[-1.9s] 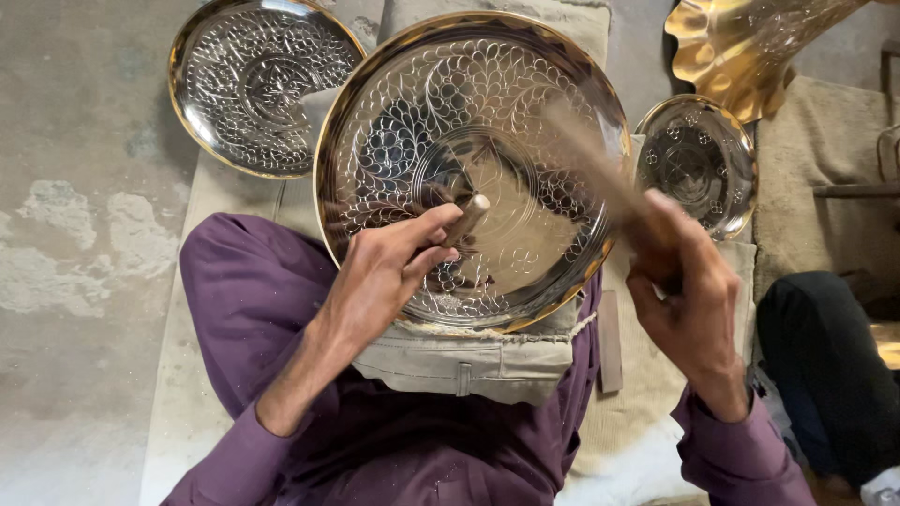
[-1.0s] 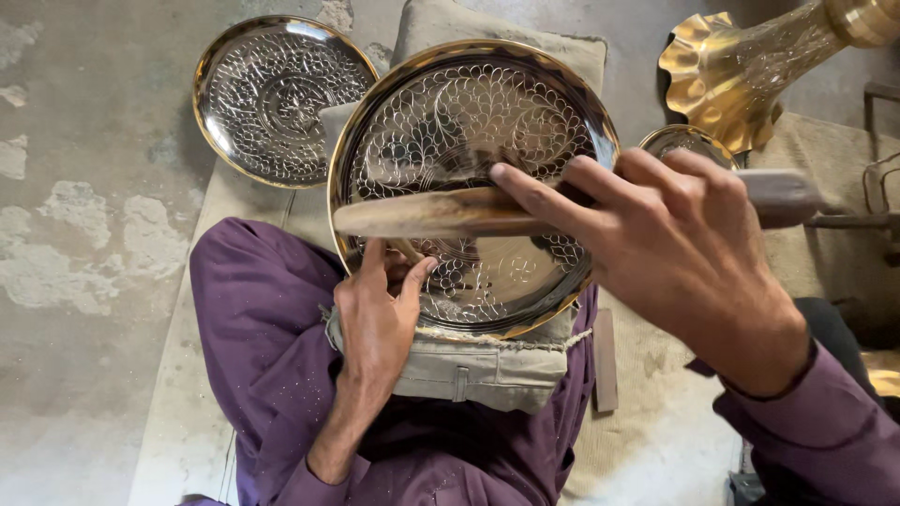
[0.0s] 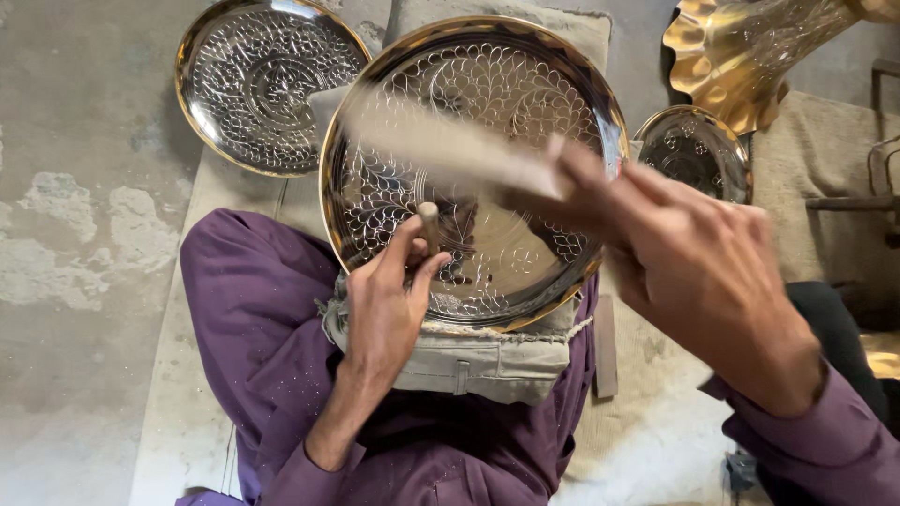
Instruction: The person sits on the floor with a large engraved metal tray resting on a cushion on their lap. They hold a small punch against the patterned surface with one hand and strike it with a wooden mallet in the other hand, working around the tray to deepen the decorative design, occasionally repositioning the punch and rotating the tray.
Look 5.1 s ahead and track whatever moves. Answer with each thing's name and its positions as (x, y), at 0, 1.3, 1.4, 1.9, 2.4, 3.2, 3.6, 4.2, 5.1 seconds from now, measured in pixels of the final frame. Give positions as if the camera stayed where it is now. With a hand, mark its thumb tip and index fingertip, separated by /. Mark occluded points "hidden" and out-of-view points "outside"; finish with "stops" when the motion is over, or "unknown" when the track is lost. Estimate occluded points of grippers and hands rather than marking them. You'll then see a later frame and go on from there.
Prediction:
wooden mallet stick: (527, 180) (534, 380) (533, 391) (592, 281) (577, 240) (572, 164) (526, 164) (561, 216) (509, 205)
small engraving punch: (429, 229) (479, 288) (491, 274) (462, 225) (461, 228) (442, 223) (416, 223) (395, 246) (400, 254)
left hand: (442, 261)/(426, 220) (454, 281)/(505, 272) (449, 269)/(497, 259) (448, 256)/(463, 205) (445, 258)/(459, 213) (437, 258)/(437, 210) (430, 259)/(415, 216) (423, 259)/(390, 240) (431, 269)/(404, 252)
right hand: (615, 219)/(578, 156) (535, 448)/(559, 389) (538, 447)/(561, 389) (611, 349)/(627, 287) (639, 292)/(638, 228) (615, 244)/(612, 167) (606, 209)/(581, 147) (578, 217)/(523, 173) (553, 199)/(501, 146)

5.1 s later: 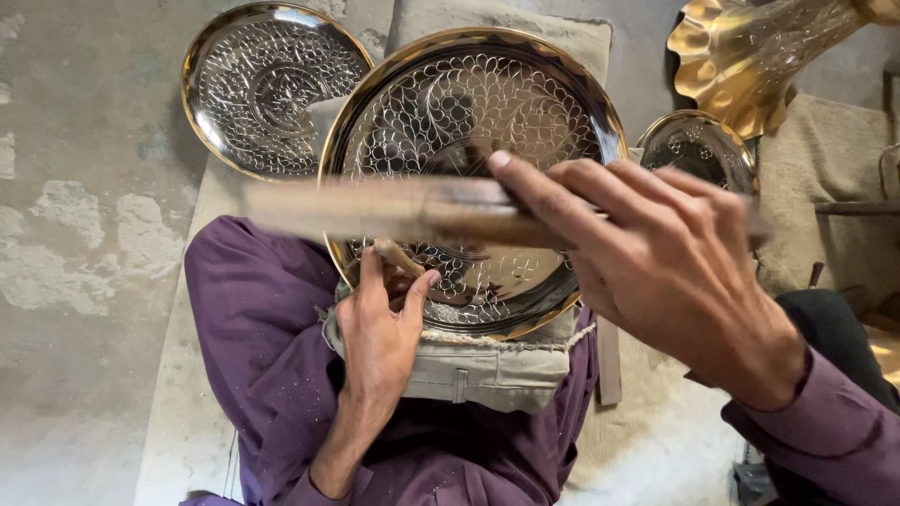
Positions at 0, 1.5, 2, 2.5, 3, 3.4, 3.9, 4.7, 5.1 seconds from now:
wooden mallet stick: (506, 214) (573, 329) (606, 362) (581, 359) (582, 247) (580, 224) (562, 205) (543, 235) (594, 318)
small engraving punch: (401, 260) (489, 280) (498, 280) (486, 253) (436, 231) (432, 242) (421, 234) (409, 241) (492, 273)
left hand: (432, 275)/(405, 258) (451, 287)/(505, 258) (458, 301)/(496, 264) (436, 272)/(483, 237) (439, 272)/(434, 221) (437, 268)/(431, 221) (434, 273)/(411, 223) (431, 262)/(415, 229) (463, 300)/(501, 260)
right hand: (551, 207)/(497, 155) (596, 385)/(616, 343) (589, 401)/(635, 350) (580, 426)/(607, 363) (608, 311)/(623, 245) (618, 242)/(587, 191) (605, 209)/(566, 166) (607, 315)/(605, 224) (555, 412)/(605, 357)

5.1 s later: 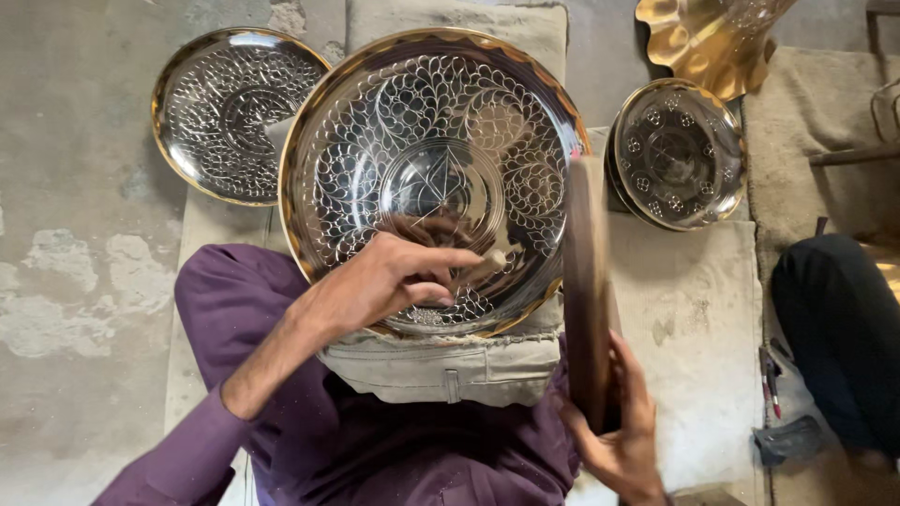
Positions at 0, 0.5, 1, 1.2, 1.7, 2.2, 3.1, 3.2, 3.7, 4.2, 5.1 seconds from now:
wooden mallet stick: (588, 302) (619, 369) (572, 389) (585, 403) (603, 302) (466, 171) (502, 202) (502, 191) (548, 205) (568, 284) (612, 346)
small engraving punch: (477, 270) (492, 299) (495, 311) (489, 294) (409, 245) (383, 253) (412, 248) (412, 248) (447, 255) (464, 267) (487, 290)
left hand: (452, 300)/(484, 255) (459, 313)/(495, 284) (453, 306)/(503, 292) (444, 303)/(483, 279) (422, 279)/(407, 233) (410, 278)/(380, 246) (418, 285)/(414, 247) (419, 287)/(414, 247) (431, 288)/(445, 239) (450, 295)/(467, 248) (434, 303)/(484, 272)
right hand: (559, 400)/(603, 339) (542, 417)/(585, 386) (533, 427)/(569, 395) (538, 426)/(575, 390) (576, 379)/(603, 326) (551, 234)/(525, 149) (587, 249)/(559, 168) (579, 250)/(553, 171) (589, 274)/(582, 200) (600, 335)/(612, 274) (590, 375)/(613, 319)

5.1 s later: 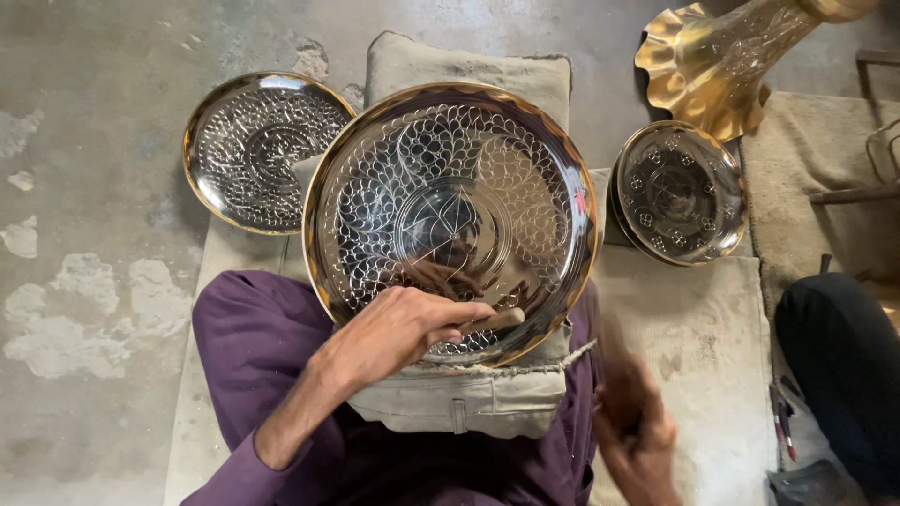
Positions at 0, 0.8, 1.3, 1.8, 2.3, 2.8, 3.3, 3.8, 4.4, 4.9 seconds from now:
wooden mallet stick: (619, 379) (526, 251) (549, 251) (549, 256) (662, 314) (601, 334) (615, 363) (577, 339) (522, 246) (516, 236)
small engraving punch: (494, 320) (401, 284) (395, 294) (393, 289) (461, 285) (493, 320) (497, 332) (479, 300) (410, 283) (409, 285)
left hand: (442, 332)/(491, 302) (418, 313)/(399, 279) (418, 311)/(396, 293) (412, 307)/(392, 283) (450, 316)/(470, 267) (456, 339)/(492, 314) (451, 332)/(496, 316) (456, 329)/(478, 289) (429, 308)/(409, 279) (431, 314)/(409, 282)
right hand: (597, 409)/(619, 351) (590, 294)/(579, 232) (551, 248)/(493, 215) (562, 260)/(513, 216) (536, 375)/(546, 360) (591, 380)/(629, 341) (583, 394)/(614, 355) (590, 374)/(610, 336) (589, 300)/(574, 236) (561, 248)/(508, 202)

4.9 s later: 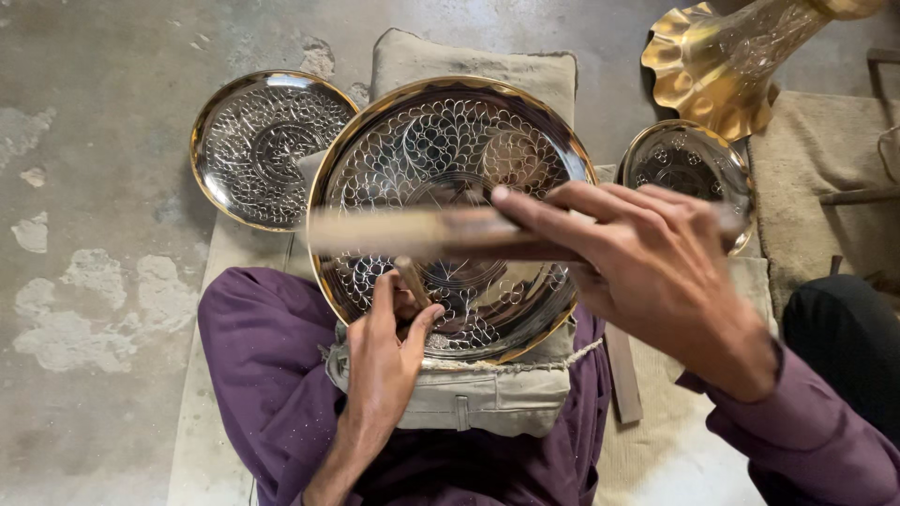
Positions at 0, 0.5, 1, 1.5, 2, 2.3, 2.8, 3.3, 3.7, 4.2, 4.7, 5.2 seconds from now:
wooden mallet stick: (520, 232) (546, 211) (589, 290) (576, 354) (579, 415) (594, 448) (635, 372) (572, 354) (613, 356) (616, 213) (553, 218) (473, 232)
small engraving punch: (413, 282) (455, 284) (474, 291) (480, 300) (500, 338) (503, 353) (498, 304) (497, 323) (497, 308) (467, 284) (452, 277) (412, 289)
left hand: (435, 312)/(413, 279) (450, 317)/(452, 273) (458, 321)/(476, 280) (460, 338)/(483, 299) (462, 351)/(502, 328) (456, 345)/(501, 336) (466, 334)/(497, 294) (465, 339)/(503, 313) (466, 324)/(493, 288) (451, 314)/(463, 272) (442, 312)/(449, 272) (434, 311)/(416, 287)
right hand: (566, 244)/(512, 197) (607, 289)/(592, 223) (605, 361)/(619, 287) (600, 427)/(614, 353) (550, 464)/(589, 427) (534, 473)/(581, 438) (584, 434)/(621, 393) (600, 412)/(627, 360) (596, 386)/(625, 344) (605, 309)/(627, 239) (588, 289)/(576, 213) (565, 256)/(533, 201)

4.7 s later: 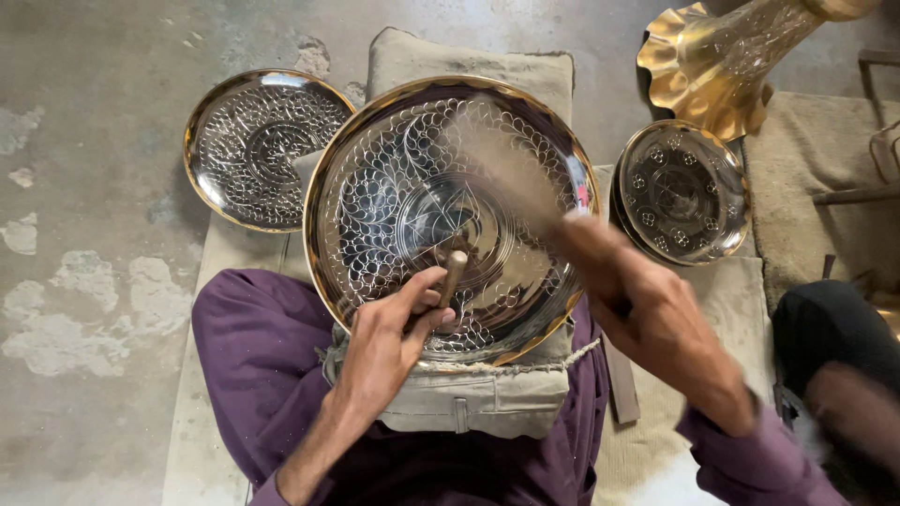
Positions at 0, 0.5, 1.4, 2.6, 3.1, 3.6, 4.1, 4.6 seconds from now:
wooden mallet stick: (551, 218) (472, 233) (493, 229) (575, 366) (603, 425) (618, 444) (596, 389) (646, 352)
small engraving punch: (450, 278) (409, 290) (431, 280) (494, 317) (501, 332) (497, 340) (484, 290) (505, 321)
left hand: (440, 313)/(447, 273) (431, 312)/(413, 288) (445, 314)/(433, 273) (470, 340)/(498, 298) (467, 350)/(508, 320) (459, 350)/(495, 327) (459, 319)/(484, 274) (470, 339)/(505, 310)
right hand: (587, 290)/(574, 213) (564, 257)/(532, 201) (582, 261)/(544, 191) (594, 442)/(617, 379) (553, 457)/(604, 414) (534, 473)/(577, 425) (569, 462)/(619, 411) (603, 402)/(641, 368)

